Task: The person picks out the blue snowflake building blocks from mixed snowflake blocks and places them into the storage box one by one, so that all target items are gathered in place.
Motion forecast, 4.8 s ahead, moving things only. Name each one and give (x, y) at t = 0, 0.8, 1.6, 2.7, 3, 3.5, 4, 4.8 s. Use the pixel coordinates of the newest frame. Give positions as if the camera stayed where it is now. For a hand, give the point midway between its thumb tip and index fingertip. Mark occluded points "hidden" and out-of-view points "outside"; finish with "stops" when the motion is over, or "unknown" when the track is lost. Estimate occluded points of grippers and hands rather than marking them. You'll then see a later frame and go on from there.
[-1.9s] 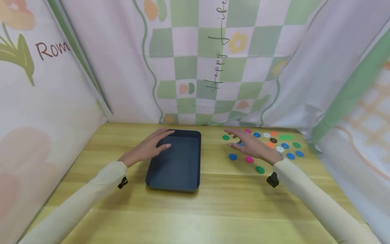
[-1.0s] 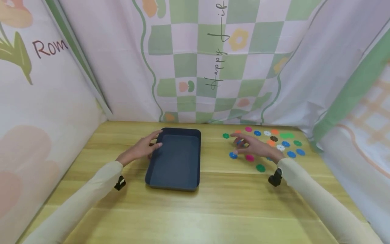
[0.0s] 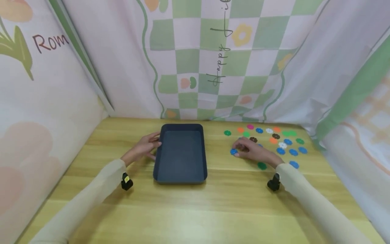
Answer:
blue snowflake block: (234, 152) (233, 143) (208, 133) (176, 140) (171, 138) (168, 135) (174, 135) (174, 135)
right hand: (242, 152) (241, 143) (218, 130) (188, 137) (182, 136) (178, 134) (186, 128) (239, 126)

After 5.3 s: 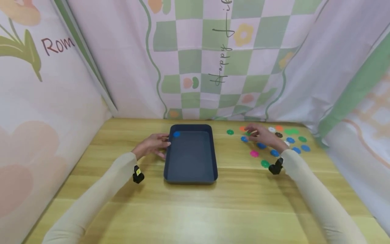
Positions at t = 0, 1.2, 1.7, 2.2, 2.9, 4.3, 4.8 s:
blue snowflake block: (244, 139) (245, 140) (243, 139) (232, 130) (204, 129) (176, 142) (177, 143)
right hand: (253, 134) (252, 139) (251, 137) (241, 128) (215, 127) (188, 141) (189, 138)

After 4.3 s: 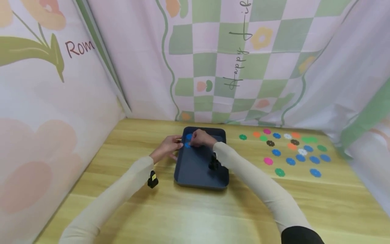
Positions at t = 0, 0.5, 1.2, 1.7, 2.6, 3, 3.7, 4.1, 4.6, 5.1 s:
blue snowflake block: (277, 136) (277, 136) (277, 136) (277, 136) (277, 136) (277, 136) (276, 135) (276, 135) (276, 135) (268, 136)
right hand: (199, 144) (201, 141) (221, 132) (264, 126) (288, 134) (286, 136) (286, 137) stops

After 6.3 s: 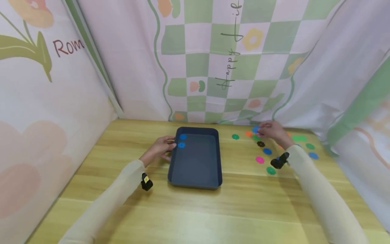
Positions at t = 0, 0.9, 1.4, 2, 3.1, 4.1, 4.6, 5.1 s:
blue snowflake block: (256, 130) (224, 134) (205, 142) (188, 153) (181, 154) stops
right hand: (266, 129) (235, 133) (216, 139) (198, 150) (192, 151) (193, 149) (204, 142) (225, 137)

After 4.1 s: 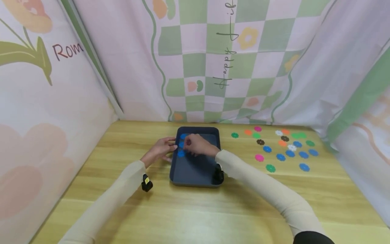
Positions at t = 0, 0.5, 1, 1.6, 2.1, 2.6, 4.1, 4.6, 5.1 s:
blue snowflake block: (267, 149) (267, 149) (267, 149) (267, 149) (267, 149) (267, 149) (268, 148) (269, 146) (259, 140)
right hand: (192, 149) (203, 141) (224, 136) (254, 133) (270, 137) (275, 143) (276, 149) (276, 147) (267, 140)

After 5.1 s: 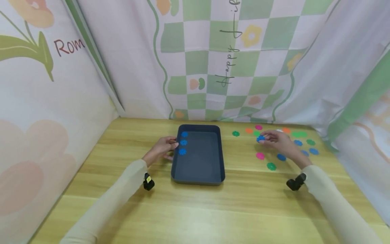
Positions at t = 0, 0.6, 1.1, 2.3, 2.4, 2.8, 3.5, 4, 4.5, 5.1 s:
blue snowflake block: (261, 139) (235, 138) (209, 146) (183, 162) stops
right hand: (268, 139) (242, 138) (216, 146) (190, 161) (189, 163) (188, 164) (192, 162) (195, 158) (223, 139) (270, 140)

